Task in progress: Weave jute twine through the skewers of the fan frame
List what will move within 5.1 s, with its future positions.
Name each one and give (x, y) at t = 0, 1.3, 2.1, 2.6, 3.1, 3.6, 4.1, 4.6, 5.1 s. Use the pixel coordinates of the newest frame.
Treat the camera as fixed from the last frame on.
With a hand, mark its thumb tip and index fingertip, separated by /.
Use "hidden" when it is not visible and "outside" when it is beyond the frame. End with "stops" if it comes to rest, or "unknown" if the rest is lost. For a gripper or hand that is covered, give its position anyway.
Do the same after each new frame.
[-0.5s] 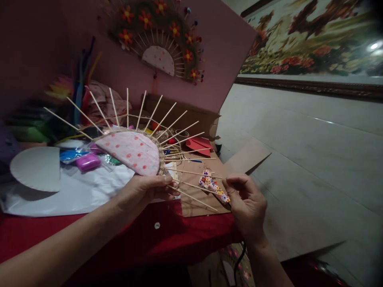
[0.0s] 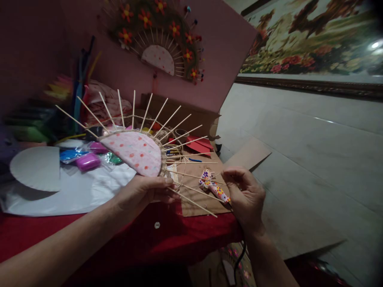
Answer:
pink dotted fan frame with skewers: (134, 147) (137, 149) (140, 149) (140, 150) (140, 151) (135, 146) (130, 142) (125, 143) (126, 146)
jute twine: (200, 177) (190, 176) (186, 169) (185, 169) (183, 170) (182, 170) (180, 170) (177, 172) (177, 172)
left hand: (172, 183)/(177, 185) (172, 185)/(177, 187) (173, 187)/(178, 190) (173, 187)/(177, 190) (174, 187)/(178, 190) (172, 184)/(176, 186) (172, 180)/(183, 176) (170, 176)/(179, 171) (170, 177)/(177, 176)
right hand: (226, 175)/(225, 175) (206, 176)/(204, 175) (191, 162)/(189, 163) (185, 159)/(184, 162) (185, 157)/(183, 158) (182, 162)/(183, 161) (181, 163)/(182, 165) (177, 168)/(178, 169) (177, 165)/(175, 165)

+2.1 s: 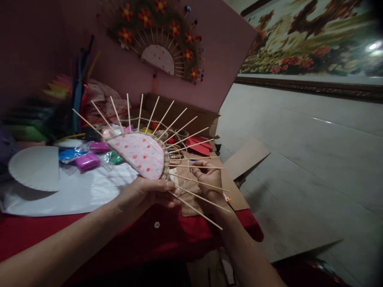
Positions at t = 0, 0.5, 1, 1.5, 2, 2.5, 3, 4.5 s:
pink dotted fan frame with skewers: (140, 149) (140, 150) (140, 151) (135, 146) (130, 142) (126, 143) (126, 146) (123, 142)
jute twine: (186, 169) (184, 169) (183, 170) (182, 170) (180, 170) (177, 172) (177, 172) (178, 168)
left hand: (173, 187)/(178, 190) (173, 187)/(177, 190) (174, 187)/(178, 190) (172, 184)/(176, 186) (172, 180)/(183, 176) (170, 176)/(179, 171) (170, 177)/(177, 176) (169, 177)/(178, 169)
right hand: (191, 162)/(189, 163) (185, 159)/(184, 162) (185, 157)/(182, 158) (182, 162)/(183, 161) (181, 163)/(182, 165) (177, 168)/(178, 169) (177, 165)/(175, 165) (183, 163)/(180, 163)

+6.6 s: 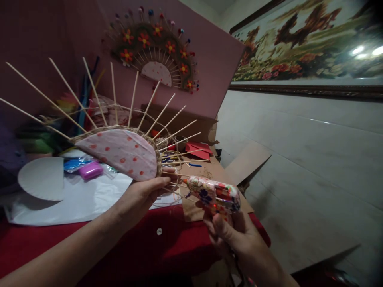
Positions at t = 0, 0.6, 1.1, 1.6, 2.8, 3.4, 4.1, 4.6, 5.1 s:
floral hot glue gun: (214, 196) (209, 191) (208, 191) (209, 191) (211, 190) (211, 190) (214, 185) (213, 180) (224, 172)
jute twine: (183, 171) (180, 168) (179, 169) (179, 169) (180, 169) (180, 168) (180, 168) (180, 168) (189, 176)
right hand: (214, 215)/(206, 222) (204, 205)/(200, 214) (204, 204)/(205, 218) (204, 206)/(203, 220) (206, 205)/(202, 217) (207, 203)/(202, 211) (210, 200)/(211, 221) (212, 195)/(211, 211) (223, 176)/(223, 174)

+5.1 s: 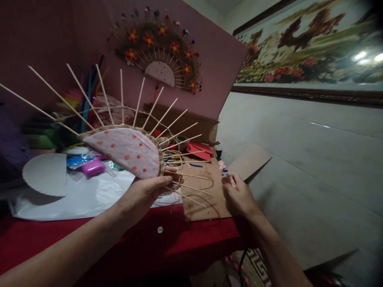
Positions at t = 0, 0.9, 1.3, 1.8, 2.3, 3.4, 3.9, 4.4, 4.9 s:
pink dotted fan frame with skewers: (125, 146) (129, 145) (131, 146) (131, 147) (130, 146) (129, 147) (129, 147) (131, 148) (143, 150)
floral hot glue gun: (226, 172) (209, 183) stops
jute twine: (191, 175) (192, 177) (190, 174) (187, 170) (186, 170) (185, 167) (182, 168) (181, 168) (187, 171)
left hand: (174, 178)/(181, 173) (176, 179)/(183, 173) (176, 182)/(183, 176) (177, 182)/(184, 176) (177, 181)/(183, 176) (175, 179)/(180, 172) (173, 180)/(180, 173) (173, 180)/(180, 172) (176, 188)/(183, 180)
right hand: (224, 177)/(224, 174) (201, 175)/(202, 181) (199, 171)/(196, 175) (195, 169)/(190, 172) (193, 166)/(189, 170) (202, 170)/(205, 164) (213, 171)/(214, 166) (213, 161)/(214, 157) (207, 168)/(198, 166)

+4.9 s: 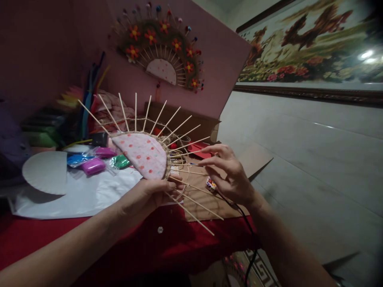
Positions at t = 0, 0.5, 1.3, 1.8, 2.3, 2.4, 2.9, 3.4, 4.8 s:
jute twine: (188, 171) (189, 176) (189, 180) (188, 180) (188, 180) (188, 180) (189, 179) (189, 179) (189, 182)
right hand: (209, 168)/(199, 166) (196, 177)/(193, 180) (196, 181)/(195, 186) (196, 182)/(195, 186) (195, 182)/(196, 186) (195, 181)/(195, 184) (196, 179)/(194, 183) (198, 179)/(192, 181) (196, 181)/(193, 185)

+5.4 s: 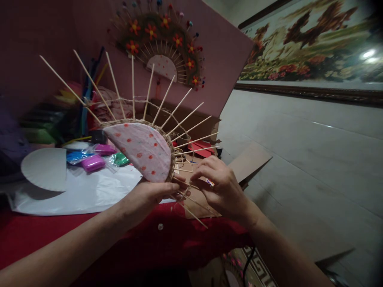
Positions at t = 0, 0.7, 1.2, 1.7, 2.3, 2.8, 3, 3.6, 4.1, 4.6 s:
jute twine: (189, 180) (186, 168) (196, 165) (205, 168) (205, 165) (199, 164) (198, 164) (202, 167) stops
left hand: (182, 186)/(191, 180) (175, 181)/(182, 175) (174, 181)/(183, 174) (175, 181)/(182, 175) (176, 184)/(183, 177) (177, 188)/(184, 181) stops
right hand: (197, 179)/(194, 183) (229, 165)/(226, 159) (215, 170)/(214, 172) (231, 162)/(232, 158) (224, 155)/(226, 152) (208, 156)/(210, 156) (206, 156)/(207, 155) (217, 156)/(219, 156) (227, 161)/(229, 160) (222, 155)/(224, 156)

